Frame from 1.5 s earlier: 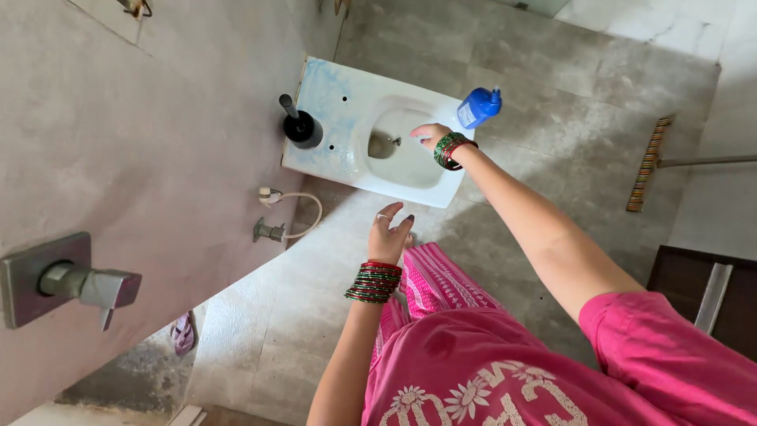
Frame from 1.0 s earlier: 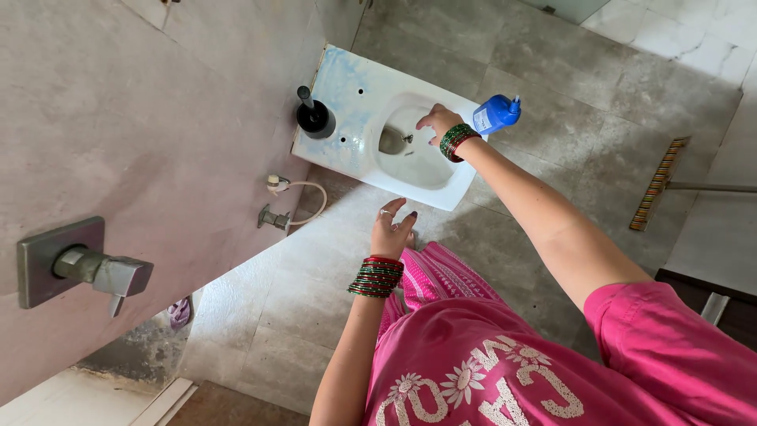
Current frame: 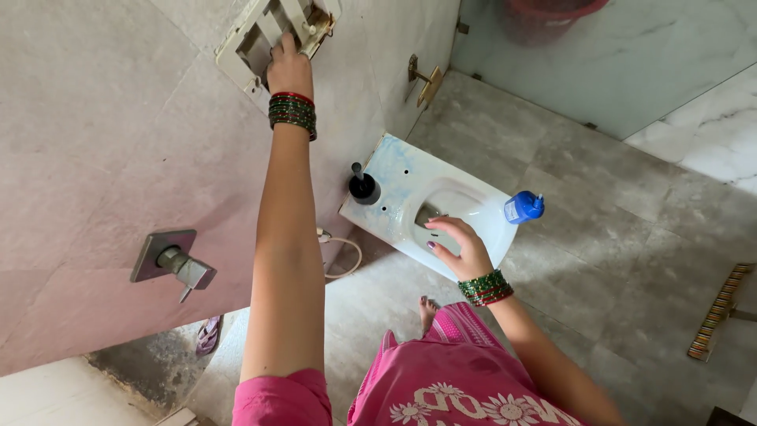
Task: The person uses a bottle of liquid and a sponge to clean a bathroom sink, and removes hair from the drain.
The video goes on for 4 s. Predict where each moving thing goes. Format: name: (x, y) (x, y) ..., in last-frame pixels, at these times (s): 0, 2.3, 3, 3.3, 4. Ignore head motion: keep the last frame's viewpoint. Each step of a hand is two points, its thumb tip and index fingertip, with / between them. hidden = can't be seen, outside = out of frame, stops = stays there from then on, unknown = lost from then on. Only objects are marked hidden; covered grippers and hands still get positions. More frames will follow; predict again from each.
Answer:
left hand: (301, 63)/(299, 64) (326, 21)/(325, 12) (520, 312)/(520, 301) outside outside
right hand: (432, 246)/(429, 226) (457, 340)/(452, 306) outside outside outside

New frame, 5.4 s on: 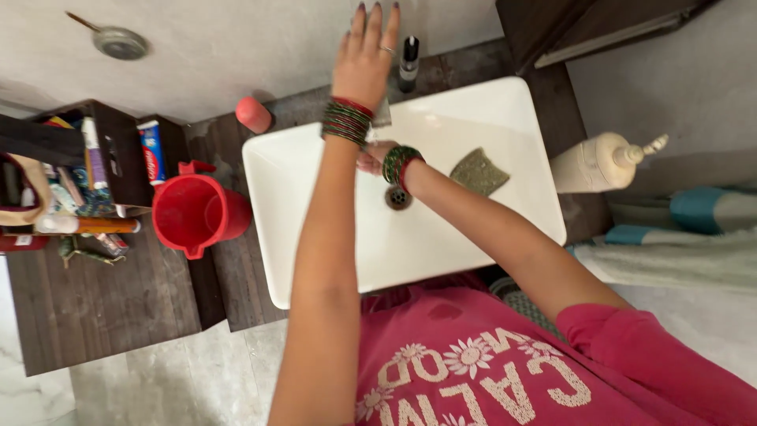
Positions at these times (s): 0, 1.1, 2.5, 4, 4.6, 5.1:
green scouring sponge: (479, 174) (349, 222) (289, 191) (305, 248) (500, 238) (471, 246)
left hand: (377, 45)/(385, 1) (297, 258)/(268, 242) (294, 261)/(275, 240) (268, 293)/(251, 272) (346, 268)/(340, 244) (393, 264)/(389, 240)
right hand: (361, 146)/(363, 150) (347, 233)/(350, 223) (308, 213)/(287, 201) (312, 261)/(294, 246) (501, 261)/(488, 245) (483, 262)/(469, 252)

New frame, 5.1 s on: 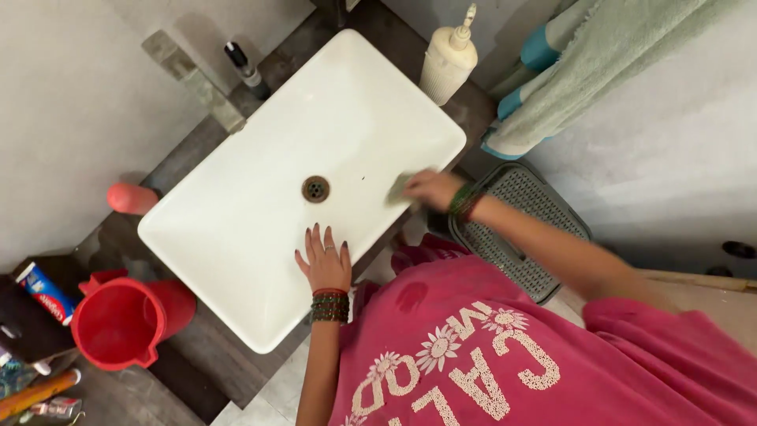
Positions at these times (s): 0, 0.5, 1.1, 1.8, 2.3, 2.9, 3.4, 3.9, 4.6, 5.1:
green scouring sponge: (402, 189) (351, 145) (343, 208) (326, 220) (240, 285) (225, 326) stops
metal faucet handle: (163, 50) (163, 50) (163, 50) (163, 50) (163, 50) (163, 50) (181, 44) (174, 50) stops
left hand: (344, 245)/(329, 228) (339, 245)/(324, 229) (337, 241)/(323, 225) (329, 234)/(293, 226) (221, 306)/(211, 303) (267, 275)/(238, 268) (301, 256)/(279, 248) (313, 160)/(330, 151) (254, 176)/(278, 151) (243, 156)/(263, 143)
right hand: (417, 195)/(402, 194) (352, 156)/(354, 155) (357, 219)/(338, 222) (331, 219)/(325, 216) (290, 230)/(278, 231) (201, 61)/(190, 8) (200, 48)/(168, 18) (267, 158)/(258, 135) (252, 159)/(248, 164) (245, 163)/(247, 156)

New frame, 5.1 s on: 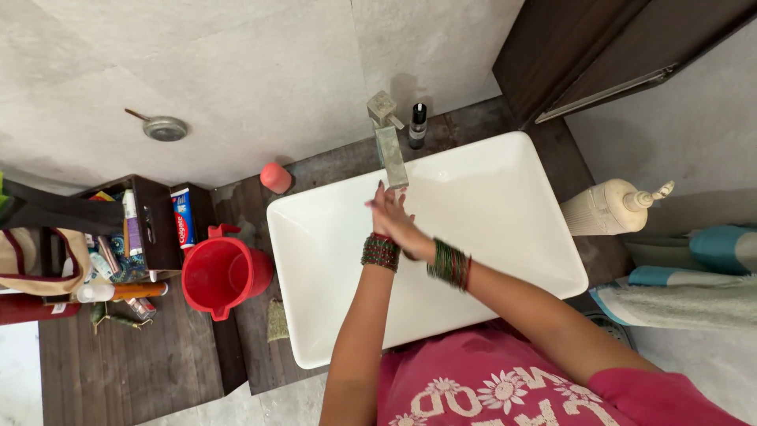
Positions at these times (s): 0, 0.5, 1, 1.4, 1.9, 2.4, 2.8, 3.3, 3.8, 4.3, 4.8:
left hand: (372, 191)/(391, 184) (389, 183)/(401, 196) (385, 183)/(400, 192) (381, 185)/(390, 192) (383, 189)/(413, 182) (402, 217)/(403, 202) (389, 202)/(371, 190) (402, 212)/(414, 208) (391, 185)/(403, 185) (383, 191)/(398, 193) (417, 223)/(404, 206)
right hand: (377, 206)/(377, 196) (404, 222)/(396, 209) (400, 220)/(392, 209) (388, 202)/(395, 186) (404, 177)/(396, 181) (405, 188)/(397, 190) (396, 187)/(377, 184) (381, 178)/(364, 181) (396, 214)/(396, 192) (400, 195)/(395, 185) (404, 222)/(419, 209)

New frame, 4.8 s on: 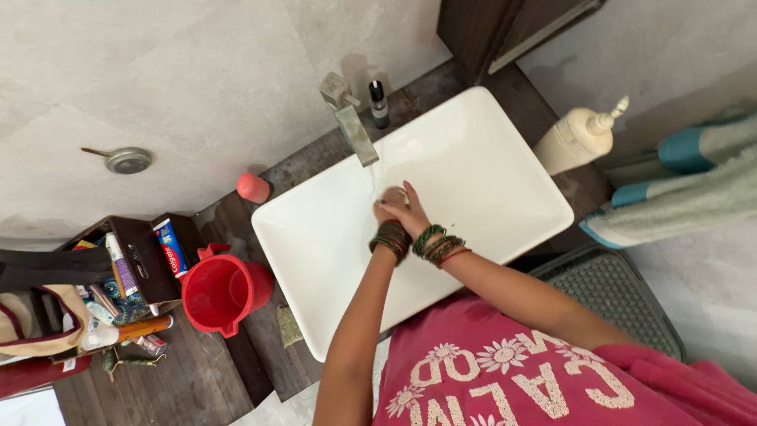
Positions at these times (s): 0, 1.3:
left hand: (404, 202)/(388, 188) (367, 239)/(373, 226)
right hand: (390, 201)/(402, 186) (407, 240)/(402, 221)

